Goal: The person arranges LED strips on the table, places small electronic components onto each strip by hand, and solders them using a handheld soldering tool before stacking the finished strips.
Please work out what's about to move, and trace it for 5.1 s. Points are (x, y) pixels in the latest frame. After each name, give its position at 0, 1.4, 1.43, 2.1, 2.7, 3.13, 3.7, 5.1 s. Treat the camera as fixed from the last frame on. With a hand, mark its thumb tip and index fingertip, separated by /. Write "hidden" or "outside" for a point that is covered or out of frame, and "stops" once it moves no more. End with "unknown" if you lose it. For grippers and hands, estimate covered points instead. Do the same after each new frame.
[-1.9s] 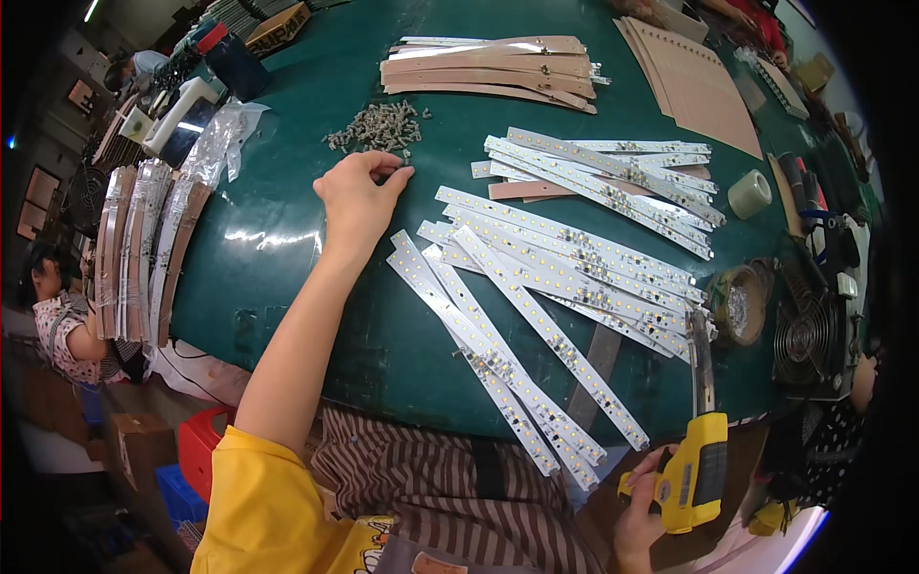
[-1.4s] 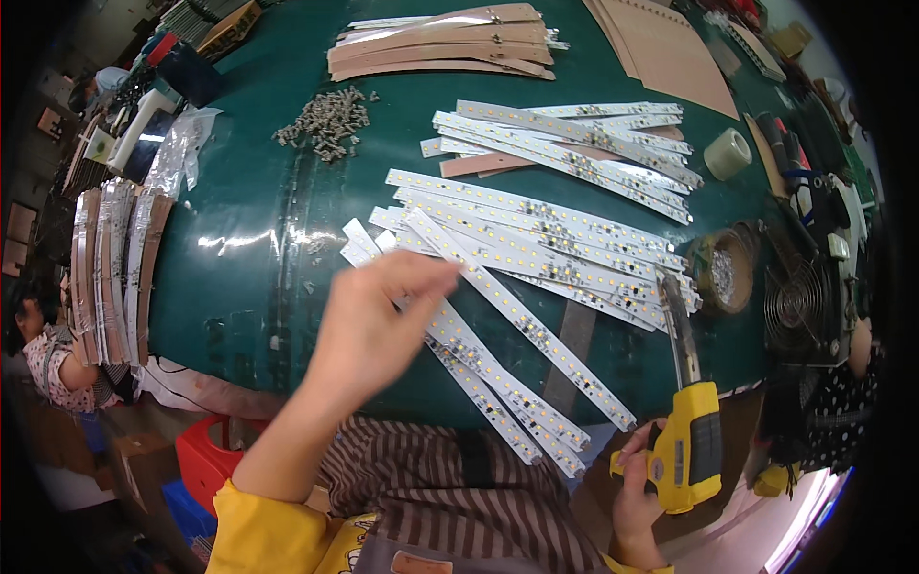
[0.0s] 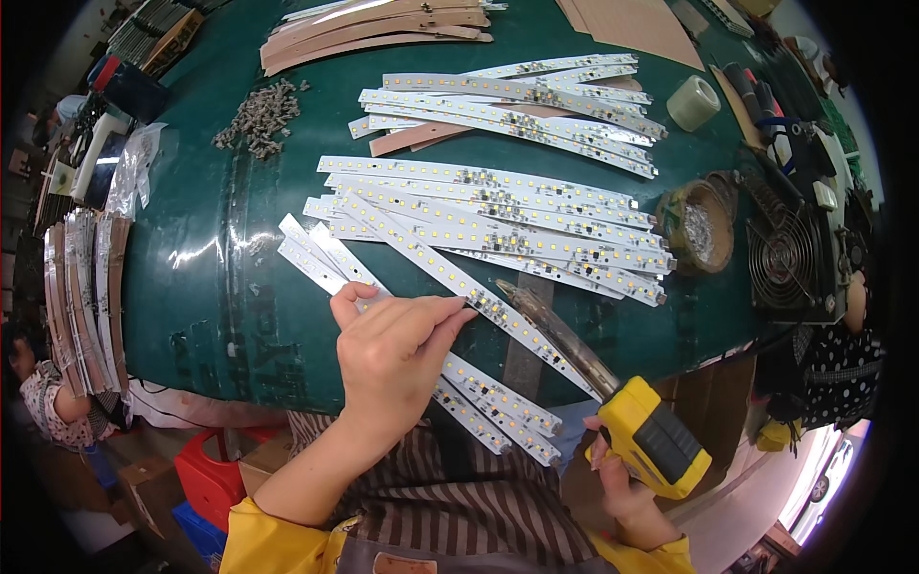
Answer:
yellow soldering gun: (635, 416) (618, 412) (618, 412) (624, 406) (681, 379) (670, 411) (612, 417) (743, 334)
small bunch of white LED strips: (454, 359) (454, 359) (454, 359) (454, 359) (454, 359) (420, 340) (394, 356) (145, 307)
left hand: (460, 315)/(454, 309) (463, 309)/(455, 311) (463, 309)/(455, 311) (464, 313)/(457, 307) (459, 320)/(442, 306) (469, 473)/(477, 448) (496, 441)/(506, 429) (132, 372)/(137, 378)
right hand: (591, 457)/(596, 426) (578, 451)/(585, 430) (578, 451)/(585, 430) (589, 452)/(605, 409) (602, 408)/(649, 382) (571, 436)/(612, 402) (513, 480)/(550, 430) (650, 357)/(722, 331)

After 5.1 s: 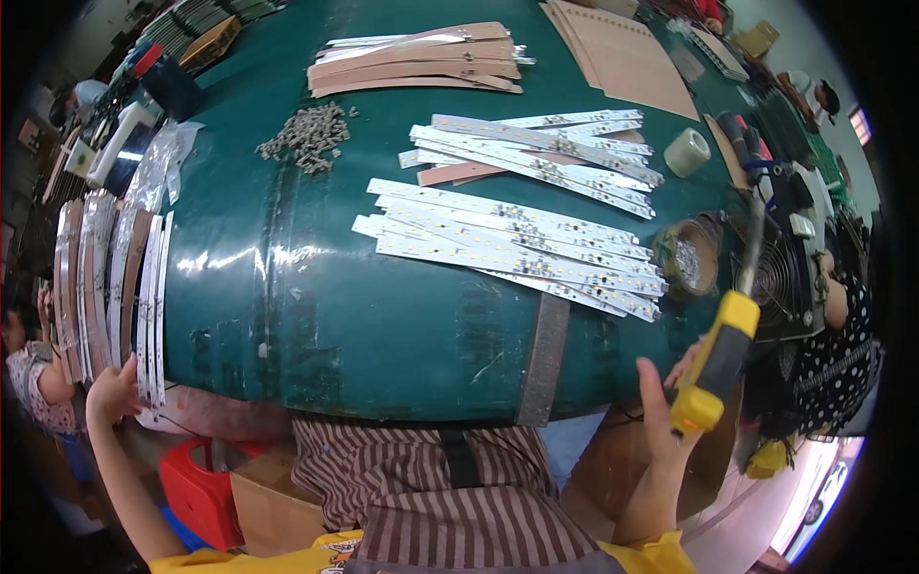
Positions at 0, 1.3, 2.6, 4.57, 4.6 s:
yellow soldering gun: (724, 342) (709, 368) (669, 415) (623, 438) (624, 441)
pile of white LED strips: (520, 247) (520, 281) (510, 273) stops
left hand: (133, 371)/(137, 378) (452, 340)/(504, 328) (448, 373)/(477, 355) (464, 377)/(467, 368) (463, 375)/(466, 367)
right hand: (643, 368)/(705, 339) (647, 385)/(672, 368) (596, 447)/(632, 411) (586, 472)/(584, 437) (585, 476)/(580, 443)

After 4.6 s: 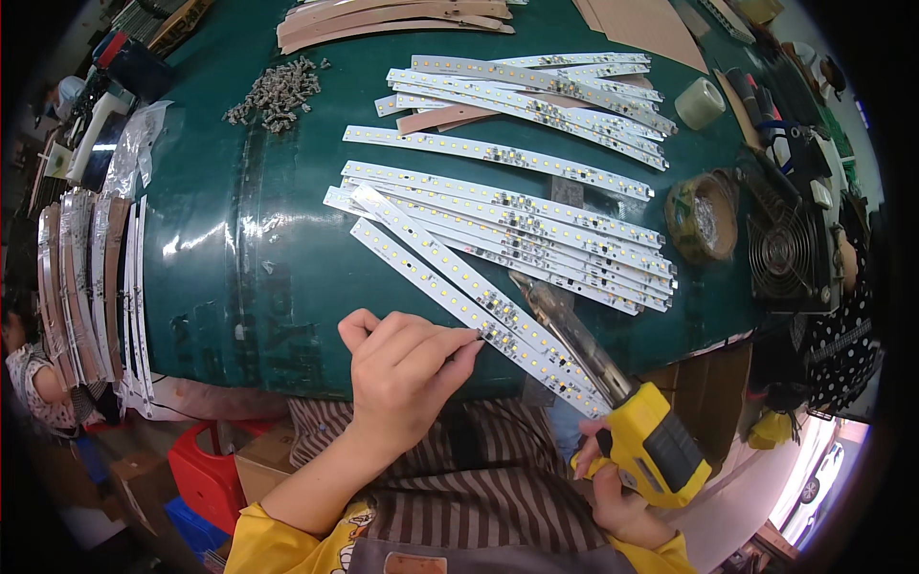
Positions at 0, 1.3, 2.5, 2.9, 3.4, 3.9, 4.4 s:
yellow soldering gun: (640, 422) (623, 446) (671, 433) (666, 433) (622, 436) (596, 427) (606, 428)
white LED strip: (481, 319) (481, 319) (485, 323) (479, 323) (447, 332) (430, 335) (439, 335)
small gray electronic component: (480, 336) (477, 336) (478, 337) (474, 335) (433, 335) hidden hidden
small gray electronic component: hidden hidden hidden hidden (311, 110) (382, 189) (482, 303)
left hand: (465, 347)/(468, 340) (461, 349)/(461, 337) (468, 351)/(463, 340) (322, 170)/(309, 160) (310, 112)/(305, 106) (446, 296)/(442, 248) (468, 313)/(466, 297)
right hand: (599, 461)/(593, 421) (589, 483)/(586, 455) (605, 434)/(634, 409) (595, 436)/(618, 418) (547, 458)/(573, 439) (511, 457)/(528, 435) (528, 456)/(541, 435)

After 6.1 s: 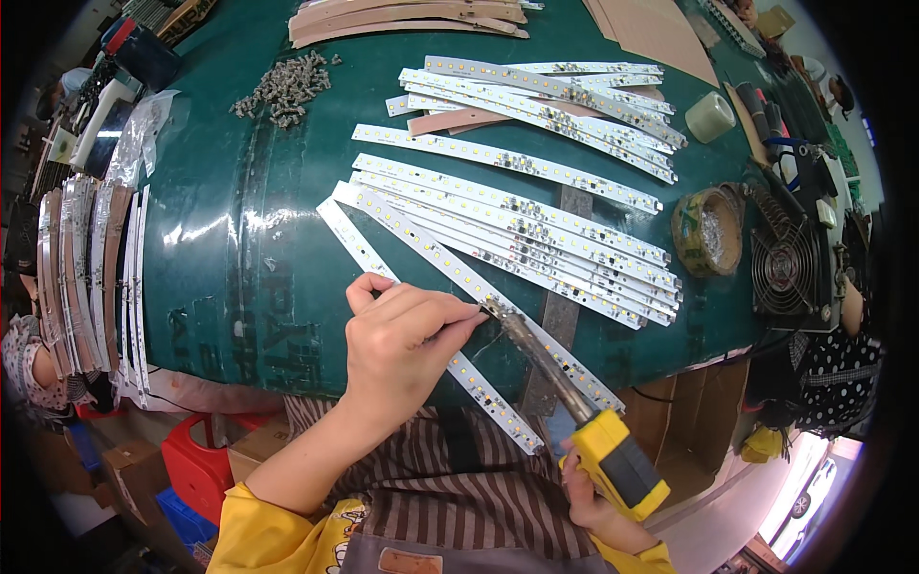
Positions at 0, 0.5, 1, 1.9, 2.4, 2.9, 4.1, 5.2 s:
yellow soldering gun: (605, 442) (604, 437) (680, 442) (586, 425) (561, 427) (604, 424) (647, 407) (676, 344)
white LED strip: (431, 339) (431, 339) (431, 339) (420, 325) stops
white LED strip: (490, 300) (490, 300) (492, 300) (430, 318) (421, 316) stops
small gray electronic component: hidden hidden hidden hidden (328, 114) (333, 138) (476, 269) hidden
left hand: (469, 316)/(464, 319) (469, 317)/(465, 318) (469, 317)/(465, 315) (304, 116)/(290, 108) (324, 122)/(313, 119) (321, 149)/(330, 131) (463, 291)/(473, 261) (532, 374)/(547, 354)
right hand: (559, 475)/(568, 451) (560, 467)/(567, 435) (601, 446)/(636, 417) (527, 448)/(556, 424) (505, 453)/(541, 424) (530, 459)/(572, 424) (575, 447)/(612, 400) (585, 393)/(628, 348)

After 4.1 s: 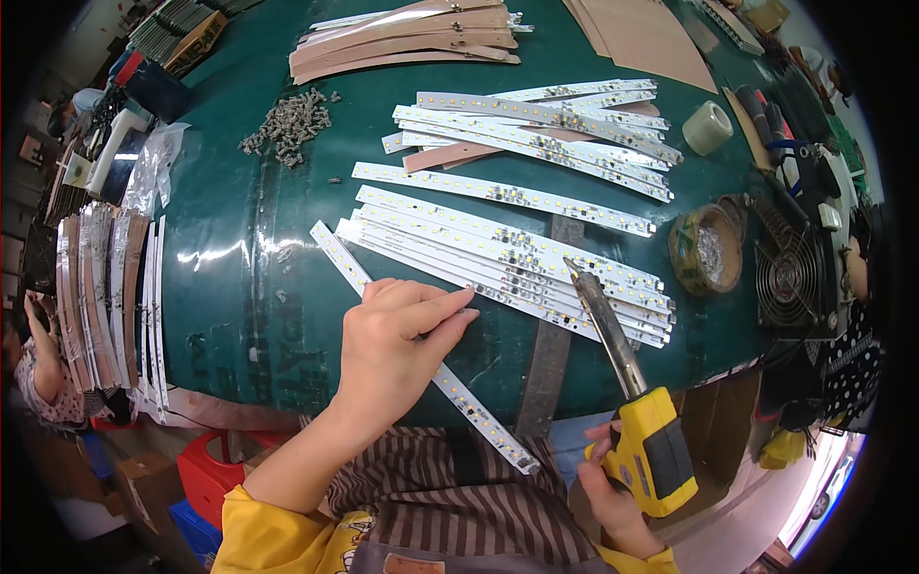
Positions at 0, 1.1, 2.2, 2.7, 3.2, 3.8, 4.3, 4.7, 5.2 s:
yellow soldering gun: (648, 426) (670, 367) (612, 423) (606, 414) (605, 407) (617, 403) (616, 403) (697, 405) (698, 381)
small gray electronic component: (472, 298) hidden (471, 296) (471, 295) (471, 298) (472, 298) (473, 298) (474, 299) (467, 316)
left hand: (462, 319)/(469, 291) (526, 398)/(538, 381) (455, 306)/(458, 298) (458, 306)/(459, 298) (459, 311)/(458, 303) (457, 311)/(461, 301) (460, 313)/(461, 305) (461, 315)/(463, 305) (453, 330)/(455, 320)
right hand: (575, 466)/(613, 421) (578, 416)/(623, 372) (586, 444)/(586, 422) (567, 448)/(579, 422) (567, 445)/(579, 419) (572, 447)/(581, 427) (572, 445)/(581, 424) (651, 449)/(647, 403) (671, 422)/(660, 379)

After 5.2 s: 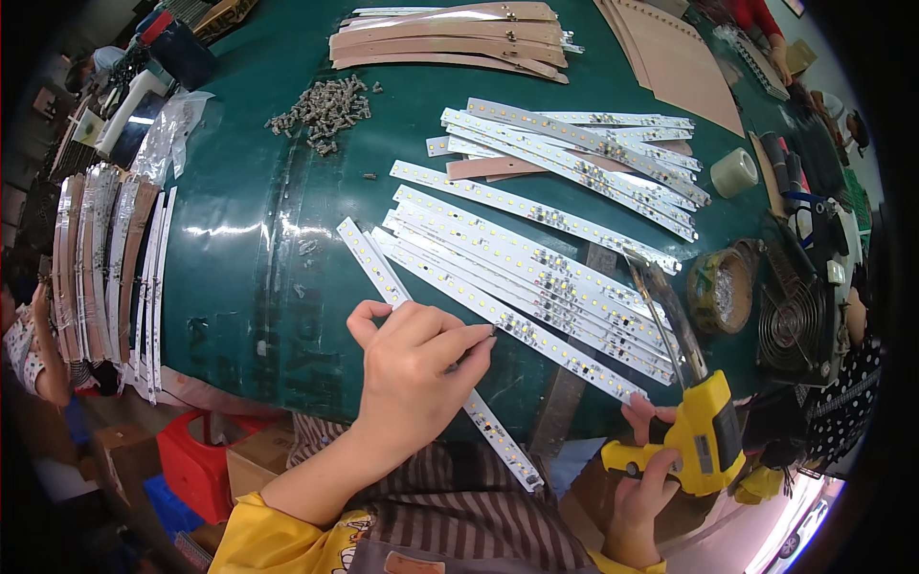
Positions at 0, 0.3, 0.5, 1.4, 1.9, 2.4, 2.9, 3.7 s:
yellow soldering gun: (701, 413) (687, 438) (675, 446) (683, 447) (675, 455) (661, 455) (665, 448) (639, 437)
white LED strip: (511, 321) (509, 333) (496, 338) (508, 357) (491, 368) stops
small gray electronic component: (494, 331) (488, 338) (475, 342) hidden hidden hidden hidden hidden
small gray electronic component: (369, 177) (369, 177) (374, 170) (546, 321) (543, 332) (539, 318) stops
left hand: (478, 343)/(482, 334) (390, 224)/(385, 198) (366, 176)/(363, 159) (527, 334)/(534, 316) (527, 341)/(529, 327) (523, 329)/(524, 318) (522, 329)/(522, 318) (513, 323)/(513, 321)
right hand: (674, 450)/(665, 408) (655, 480)/(647, 430) (641, 490)/(633, 440) (649, 484)/(642, 439) (637, 497)/(630, 451) (627, 493)/(621, 450) (638, 491)/(623, 443) (599, 473)/(609, 447)

